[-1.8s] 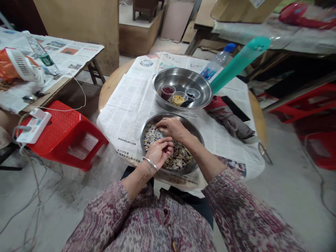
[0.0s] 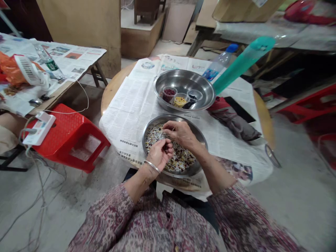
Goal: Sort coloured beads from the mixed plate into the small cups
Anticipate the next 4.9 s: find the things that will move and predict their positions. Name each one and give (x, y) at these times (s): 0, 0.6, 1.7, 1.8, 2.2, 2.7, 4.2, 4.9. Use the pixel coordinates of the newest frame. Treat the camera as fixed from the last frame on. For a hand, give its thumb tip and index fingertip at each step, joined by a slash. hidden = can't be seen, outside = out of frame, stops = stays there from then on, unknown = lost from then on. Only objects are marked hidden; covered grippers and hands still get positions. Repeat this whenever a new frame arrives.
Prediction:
right hand: (164, 130)/(161, 130) (184, 131)/(181, 129) (178, 135)/(173, 134) (179, 131)/(175, 131) (171, 130)/(168, 131) (176, 135)/(173, 135) (183, 134)/(181, 133) (181, 131)/(176, 130)

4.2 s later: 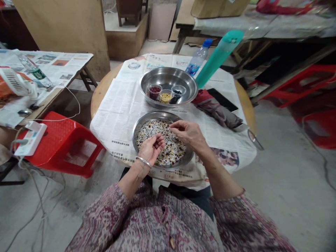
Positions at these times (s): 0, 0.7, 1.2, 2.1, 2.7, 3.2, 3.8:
right hand: (170, 129)/(168, 129) (169, 127)/(165, 127) (168, 132)/(167, 132) (171, 127)/(166, 127) (168, 131)/(164, 131) (166, 123)/(163, 123) (165, 135)/(163, 136)

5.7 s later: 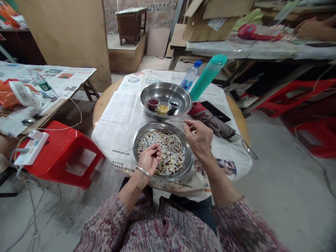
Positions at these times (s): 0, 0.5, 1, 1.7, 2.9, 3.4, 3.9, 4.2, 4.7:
left hand: (158, 151)/(158, 145) (153, 126)/(150, 137) (161, 80)/(160, 90) (160, 81)/(164, 88) (147, 152)/(148, 153) (145, 157)/(144, 161) (154, 157)/(155, 157) (161, 149)/(161, 146) (159, 148)/(161, 146)
right hand: (184, 125)/(182, 122) (180, 165)/(177, 160) (182, 165)/(175, 157) (182, 163)/(176, 158) (182, 164)/(175, 159) stops

